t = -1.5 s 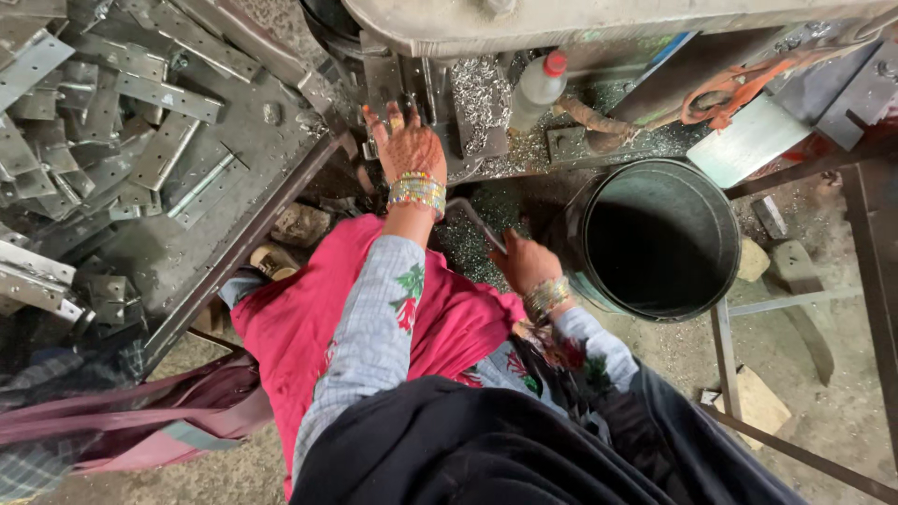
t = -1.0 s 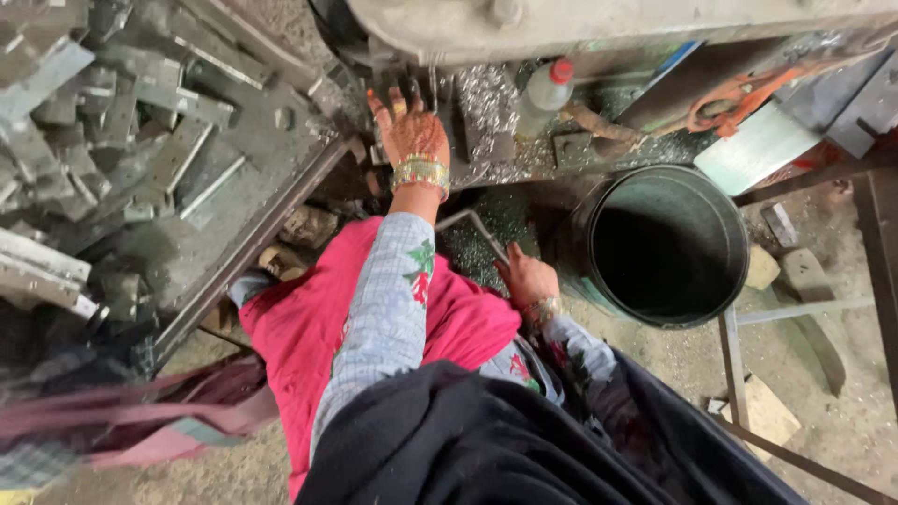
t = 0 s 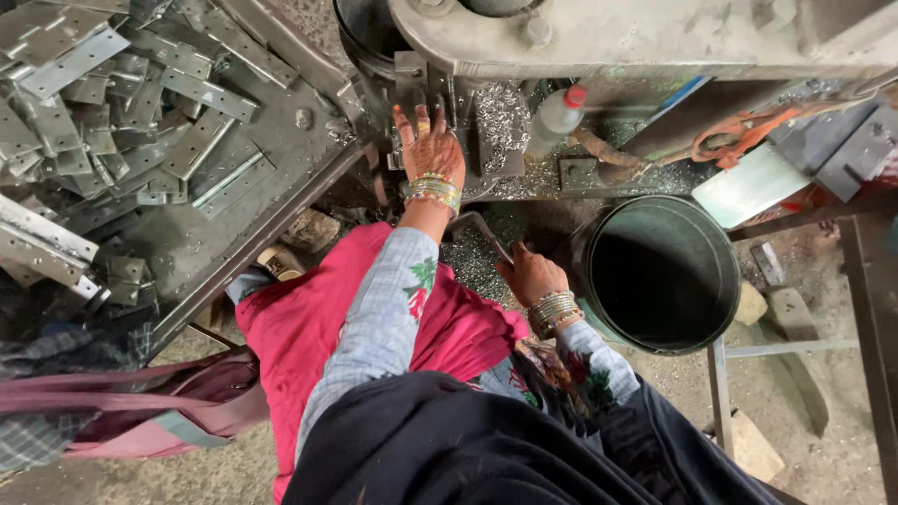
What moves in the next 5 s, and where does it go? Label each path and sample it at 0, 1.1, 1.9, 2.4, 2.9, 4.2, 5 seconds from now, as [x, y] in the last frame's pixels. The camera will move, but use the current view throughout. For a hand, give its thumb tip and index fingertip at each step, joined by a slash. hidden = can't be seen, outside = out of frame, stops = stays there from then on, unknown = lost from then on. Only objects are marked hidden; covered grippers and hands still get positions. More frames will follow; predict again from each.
bent metal lever handle: [490, 237] [488, 244] [491, 239] [489, 248] [492, 240] [467, 203] [483, 205]
steel hinge: [232, 184] [232, 184] [232, 184] [232, 184] [232, 184] [248, 185] [272, 177]
left hand: [450, 147]/[445, 141] [448, 145]/[442, 141] [450, 138]/[446, 133] [450, 136]/[444, 129] [450, 132]/[439, 126] [257, 209]/[219, 183] [269, 200]/[242, 165]
right hand: [500, 267]/[518, 256] [493, 279]/[509, 271] [495, 268]/[513, 260] [493, 273]/[511, 266] [498, 270]/[514, 261] [494, 207]/[508, 197] [502, 206]/[518, 202]

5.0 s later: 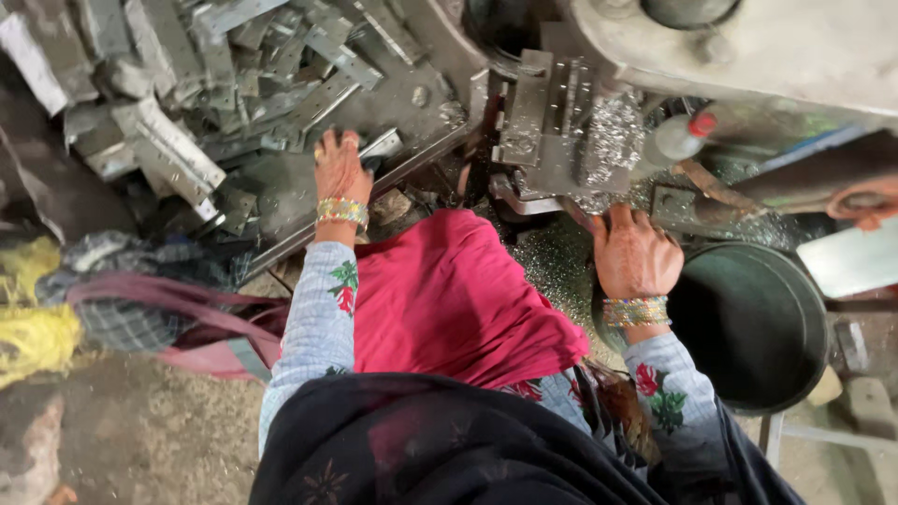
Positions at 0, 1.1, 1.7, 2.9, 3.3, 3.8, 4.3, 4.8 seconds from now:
bent metal lever handle: [575, 213] [586, 216] [570, 252] [572, 252] [566, 260] [570, 263] [572, 245] [568, 254]
steel hinge: [376, 149] [561, 145] [562, 142] [564, 129] [563, 129] [569, 126] [570, 112] [569, 108]
left hand: [365, 171]/[351, 133] [552, 171]/[547, 160] [551, 177]/[544, 166] [551, 166]/[547, 156] [554, 168]/[547, 159] [556, 160]/[550, 151] [549, 145]/[544, 140] [550, 138]/[546, 130]
right hand: [595, 218]/[613, 218] [595, 235]/[617, 235] [578, 294]/[596, 284] [574, 287]/[593, 282] [567, 292]/[585, 285] [568, 293]/[583, 287] [580, 277]/[598, 272] [571, 286]/[588, 283]

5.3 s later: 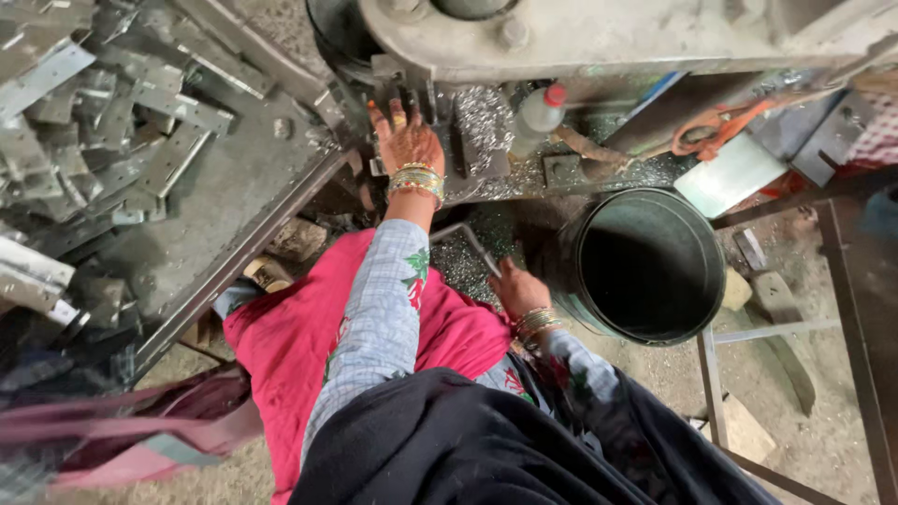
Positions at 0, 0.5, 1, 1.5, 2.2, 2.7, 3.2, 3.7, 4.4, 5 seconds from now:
bent metal lever handle: [478, 248] [472, 253] [480, 246] [478, 248] [483, 229] [482, 233] [474, 228] [479, 254] [480, 243] [479, 242]
steel hinge: [427, 108] [415, 113] [423, 105] [422, 106] [452, 178] [441, 151] [435, 154] [428, 151] [430, 134] [427, 127]
left hand: [427, 135]/[422, 124] [424, 139]/[420, 129] [426, 137]/[422, 125] [427, 136]/[419, 126] [435, 216]/[433, 199] [456, 171]/[449, 163] [439, 184]/[431, 176] [434, 186]/[428, 176] [437, 168]/[430, 167] [433, 159]/[425, 152]
right hand: [489, 274]/[504, 260] [483, 276]/[497, 263] [486, 280]/[498, 268] [489, 274]/[502, 263] [486, 245]/[503, 232] [485, 250]/[501, 235] [485, 252]/[505, 238] [489, 281]/[501, 270] [490, 274]/[505, 265] [490, 274]/[505, 263]

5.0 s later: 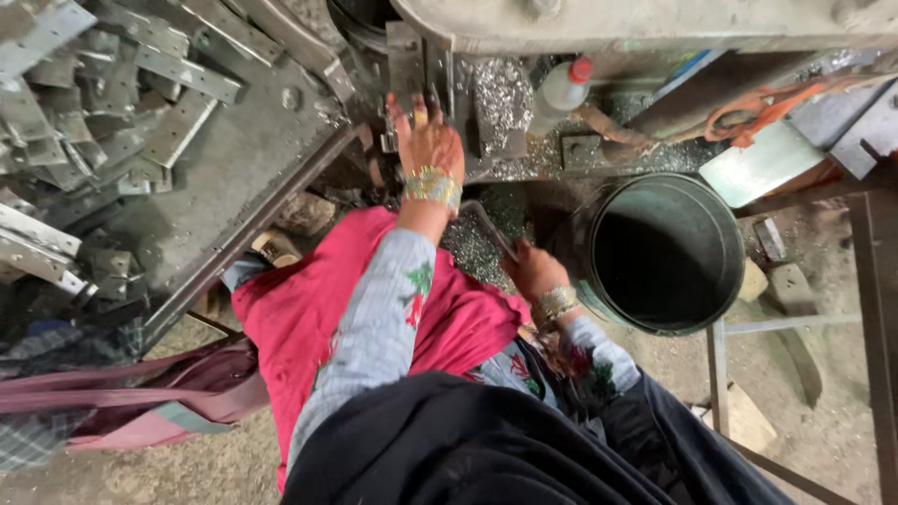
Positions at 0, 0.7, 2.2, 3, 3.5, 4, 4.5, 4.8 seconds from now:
bent metal lever handle: [492, 229] [478, 222] [467, 211] [480, 209] [483, 205] [483, 200] [491, 242] [489, 237]
steel hinge: [443, 107] [419, 88] hidden hidden hidden hidden hidden hidden
steel hinge: hidden hidden [77, 245] [176, 195] [447, 156] [442, 141] [439, 133] [440, 134]
steel hinge: hidden hidden [47, 259] [70, 248] stops
left hand: [448, 142]/[440, 134] [430, 131]/[426, 111] [142, 266]/[138, 266] [209, 190]/[206, 203] [458, 192]/[460, 169] [448, 187]/[442, 183] [448, 179]/[441, 173] [450, 182]/[439, 172]
right hand: [502, 262]/[518, 251] [497, 264]/[512, 254] [494, 209]/[510, 207] [496, 211]/[515, 210] [497, 206]/[514, 204] [497, 207]/[513, 202] [508, 273]/[517, 262] [503, 270]/[516, 258]

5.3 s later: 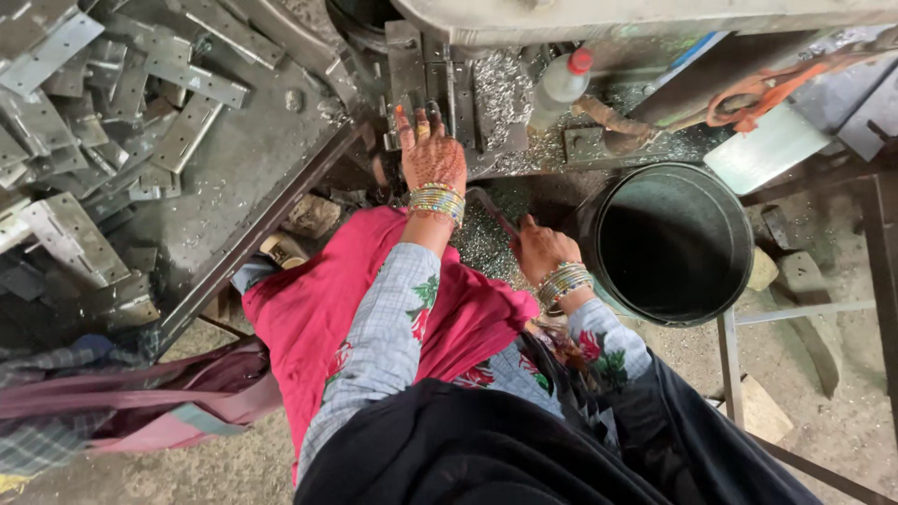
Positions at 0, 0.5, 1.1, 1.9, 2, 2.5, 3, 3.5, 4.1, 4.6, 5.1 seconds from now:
bent metal lever handle: [495, 213] [493, 226] [492, 226] [496, 224] [495, 214] [493, 214] [493, 202] [493, 188] [494, 235] [498, 232] [503, 228]
steel hinge: [443, 107] [441, 104] [443, 104] [444, 87] [443, 74] [437, 81] [458, 112] [448, 133] [445, 126] [447, 109] [451, 98]
left hand: [455, 146]/[445, 141] [449, 147]/[437, 139] [446, 155]/[436, 146] [451, 119]/[444, 116] [444, 106]/[437, 102] [441, 127]/[437, 112] [471, 130]/[466, 116] [451, 166]/[445, 154] [451, 165]/[446, 151] [458, 153]/[448, 139] [458, 145]/[451, 132]
right hand: [517, 246]/[530, 233] [508, 257]/[522, 243] [508, 260]/[522, 249] [508, 256]/[523, 244] [510, 255]/[526, 245] [509, 241]/[525, 227] [506, 191]/[520, 190] [506, 197]/[526, 185] [505, 262]/[521, 250] stops

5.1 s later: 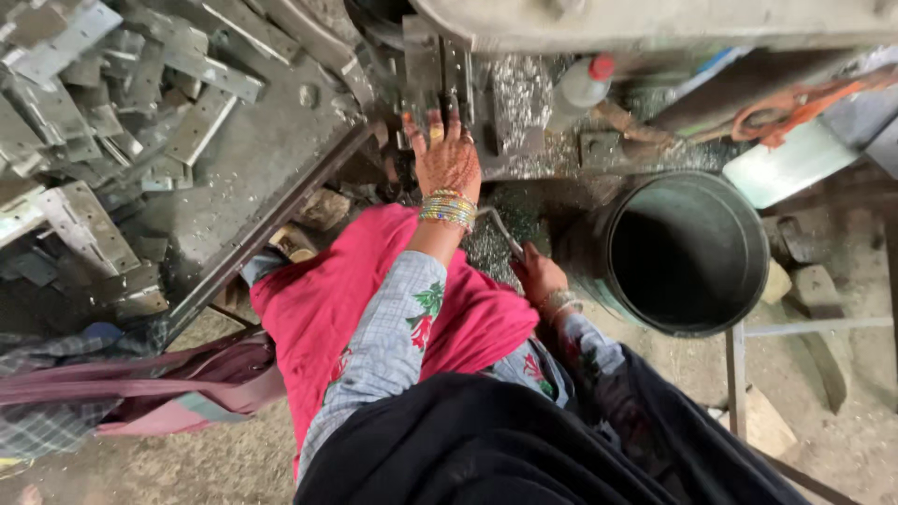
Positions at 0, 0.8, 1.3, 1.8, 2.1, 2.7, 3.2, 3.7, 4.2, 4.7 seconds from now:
bent metal lever handle: [505, 233] [494, 228] [481, 208] [485, 200] [487, 198] [481, 198] [475, 205] [483, 208] [484, 204] [491, 200]
steel hinge: [459, 101] [444, 77] hidden hidden hidden hidden hidden hidden hidden hidden
steel hinge: [88, 229] [88, 229] [88, 229] [81, 242] [176, 194] stops
steel hinge: hidden hidden hidden hidden [122, 296] [109, 281] [100, 264] [116, 240] [115, 242] [434, 131]
left hand: [464, 148]/[457, 135] [448, 120]/[444, 103] [157, 294]/[110, 295] [122, 271]/[92, 287] [214, 225]/[174, 233] [153, 272]/[102, 296] [161, 255]/[99, 256] [187, 241]/[133, 220] [170, 246]/[123, 237] [421, 174]/[425, 161]
right hand: [504, 265]/[518, 257] [500, 261]/[511, 255] [517, 204]/[521, 202] [529, 204]/[530, 203] [528, 201]/[531, 200] [521, 202]/[525, 201] [511, 197]/[517, 199] [515, 199]/[519, 198] [509, 197]/[519, 201] [517, 202]/[526, 204]

